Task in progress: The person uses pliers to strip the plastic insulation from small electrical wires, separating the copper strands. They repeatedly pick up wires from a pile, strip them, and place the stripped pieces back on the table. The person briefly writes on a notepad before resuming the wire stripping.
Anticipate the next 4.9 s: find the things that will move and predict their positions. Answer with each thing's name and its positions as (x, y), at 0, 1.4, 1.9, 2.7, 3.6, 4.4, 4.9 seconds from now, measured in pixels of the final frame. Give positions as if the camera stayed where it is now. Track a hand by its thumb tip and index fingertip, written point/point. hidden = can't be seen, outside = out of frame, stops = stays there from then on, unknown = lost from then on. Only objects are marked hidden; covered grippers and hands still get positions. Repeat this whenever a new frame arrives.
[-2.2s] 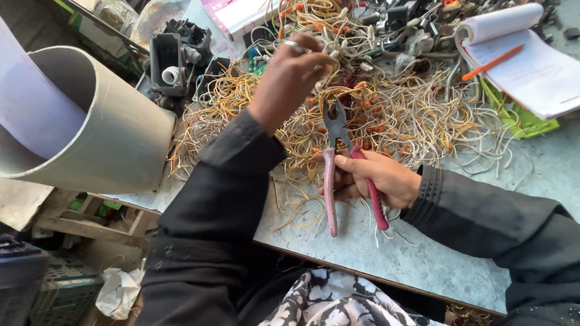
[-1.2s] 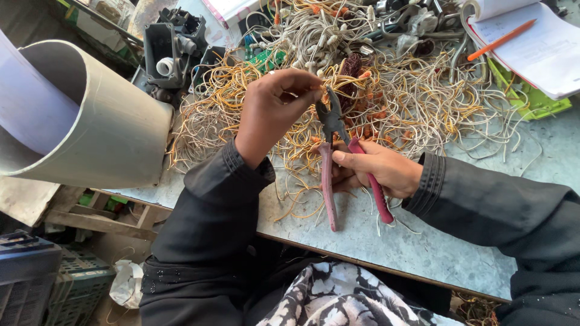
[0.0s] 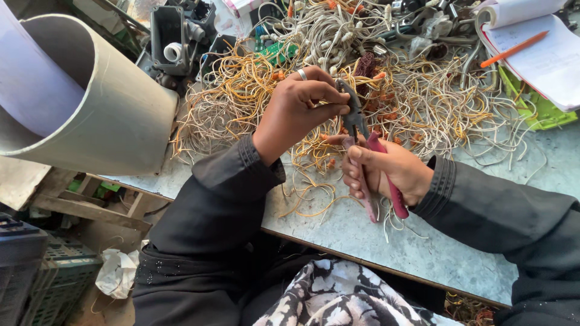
pink-handled pliers: (360, 138) (356, 139) (356, 139) (347, 157) (350, 161) (348, 172) (344, 169)
dark red copper wire bundle: (366, 71) (366, 71) (366, 71) (366, 71) (366, 71) (336, 95) (293, 48)
bunch of yellow wires with orange caps: (359, 80) (359, 80) (359, 80) (359, 78) (288, 44) (268, 70) (268, 70)
left hand: (347, 109)/(347, 98) (347, 100)/(354, 90) (344, 106)/(350, 96) (334, 93)/(358, 77) (298, 49)/(288, 34) (324, 108)/(337, 76) (276, 43)/(294, 26)
right hand: (354, 150)/(328, 142) (354, 146)/(327, 137) (356, 142)/(328, 140) (346, 174)/(323, 160) (349, 179)/(325, 162) (348, 192)/(321, 177) (341, 186)/(326, 167)

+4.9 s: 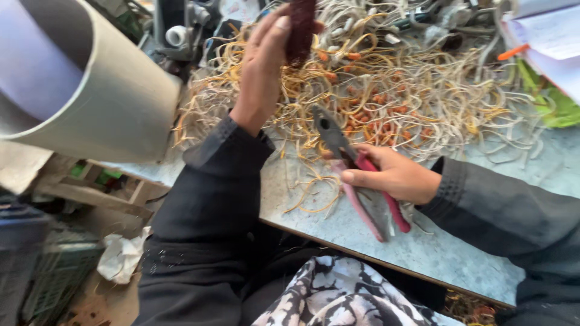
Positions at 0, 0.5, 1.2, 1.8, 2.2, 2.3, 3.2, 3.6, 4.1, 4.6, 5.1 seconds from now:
dark red copper wire bundle: (301, 29) (336, 17) (378, 104) (375, 112) (387, 102) (377, 101) (404, 130) (413, 135) (460, 88) outside outside
left hand: (282, 24)/(301, 7) (326, 32)/outside (382, 119)/(374, 83) (352, 76)/(366, 95) (356, 84)/(372, 78) (362, 91)/(371, 79) (388, 125)/(394, 91) (394, 145)/(368, 49) (379, 102)/(358, 33) (345, 38)/outside (329, 68)/(341, 37)
right hand: (344, 178)/(329, 158) (366, 183)/(359, 143) (379, 144)/(414, 69) (402, 118)/(382, 110) (416, 96)/(392, 98) (402, 107)/(388, 94) (411, 131)/(392, 72) (414, 140)/(384, 119) (484, 49)/(444, 75) outside outside

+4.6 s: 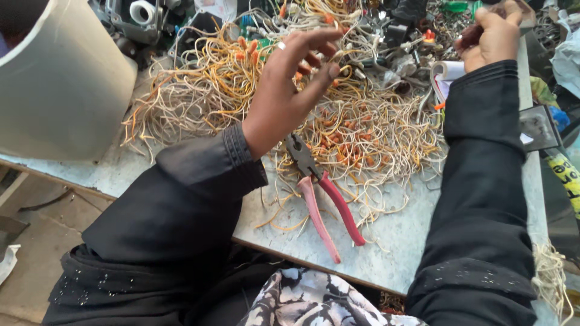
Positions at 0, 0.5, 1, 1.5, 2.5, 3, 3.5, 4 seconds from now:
pink-handled pliers: (314, 180) (314, 180) (314, 180) (306, 176) (336, 114) (333, 127) (352, 118) (354, 112)
dark red copper wire bundle: (473, 34) (459, 35) (442, 36) stops
thin wire with orange cap: hidden (320, 80) (322, 83) (300, 89) (263, 51) (290, 53) (315, 76) (322, 76)
left hand: (338, 71)/(341, 32) (300, 93)/(316, 68) (307, 91)/(312, 79) (298, 92)/(306, 86) (290, 54)/(290, 43) (300, 54)/(302, 45) (320, 80)/(322, 68) (319, 79)/(326, 67)
right hand: (483, 11)/outside (385, 38)/(382, 31) (328, 80)/(332, 73) (311, 187)/(316, 167) (345, 118)/(326, 121) (341, 120)/(316, 146) (362, 109)/(328, 142) (366, 105)/(323, 128)

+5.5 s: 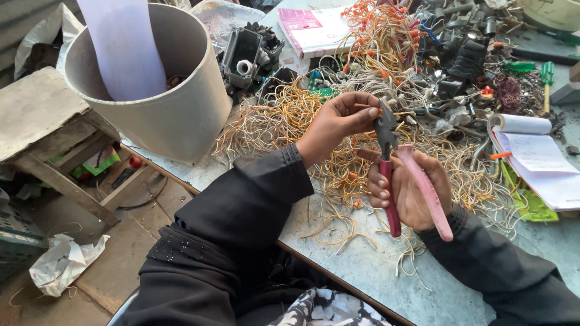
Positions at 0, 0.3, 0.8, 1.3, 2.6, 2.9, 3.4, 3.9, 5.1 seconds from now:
pink-handled pliers: (394, 158) (392, 155) (399, 147) (395, 149) (369, 145) (373, 145) (374, 145) stops
thin wire with orange cap: (372, 109) (370, 107) (377, 114) (375, 114) (359, 108) (356, 109) (359, 111) (358, 109) (367, 110)
left hand: (370, 111)/(377, 104) (369, 110)/(376, 103) (369, 112)/(377, 104) (371, 115)/(378, 107) (370, 114)/(362, 82) (365, 117)/(364, 93) (359, 113)/(362, 101) (360, 110)/(360, 102) (365, 114)/(367, 105)
right hand: (420, 148)/(357, 156) (415, 151)/(362, 153) (410, 151)/(368, 147) (429, 140)/(368, 150) (371, 182)/(361, 167) (373, 179)/(362, 163) (380, 175)/(362, 162) (388, 171)/(360, 162) (383, 172)/(367, 153)

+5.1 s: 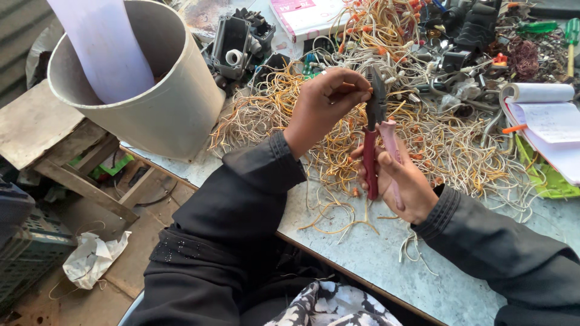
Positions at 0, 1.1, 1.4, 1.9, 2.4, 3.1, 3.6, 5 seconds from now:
pink-handled pliers: (379, 129) (396, 128) (392, 127) (391, 128) (391, 130) (381, 132) (366, 135) (364, 136)
thin wire with orange cap: (365, 91) (319, 64) (296, 69) (300, 78) hidden hidden hidden hidden
thin yellow wire with orange cap: hidden hidden hidden hidden hidden (344, 107) (346, 74) (359, 95)
left hand: (364, 95)/(364, 85) (329, 66)/(327, 62) (296, 68)/(295, 62) (298, 73)/(304, 71) (332, 81)/(342, 69) (340, 105)/(349, 95) (348, 76)/(350, 67) (360, 94)/(362, 85)
right hand: (385, 156)/(370, 137) (380, 147)/(368, 138) (378, 148)/(364, 135) (378, 148)/(364, 135) (377, 148)/(363, 136) (371, 159)/(360, 138) (363, 161)/(350, 140) (365, 160)/(350, 133)

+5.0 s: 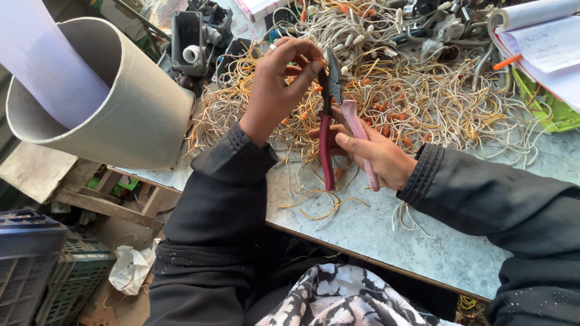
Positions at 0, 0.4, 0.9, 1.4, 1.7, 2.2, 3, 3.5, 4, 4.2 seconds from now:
pink-handled pliers: (336, 110) (337, 109) (338, 109) (341, 109) (350, 102) (340, 106) (339, 105) (335, 109) (328, 114) (329, 112)
thin yellow wire with orange cap: (319, 66) (321, 70) (321, 72) (309, 61) (275, 67) hidden hidden hidden hidden hidden
thin wire with small connector: hidden hidden hidden hidden hidden hidden (314, 76) (297, 46) (311, 58) (316, 62)
left hand: (321, 65)/(320, 54) (319, 73)/(325, 61) (322, 73)/(323, 63) (307, 62)/(306, 53) (280, 66)/(282, 57) (297, 68)/(295, 62) (315, 83)/(309, 76) (295, 49)/(295, 39) (312, 58)/(312, 48) (316, 63)/(315, 54)
right hand: (340, 136)/(324, 108) (341, 135)/(327, 111) (338, 139)/(329, 120) (336, 141)/(323, 120) (344, 128)/(331, 110) (341, 135)/(328, 112) (341, 131)/(326, 112) (340, 135)/(322, 116) stops

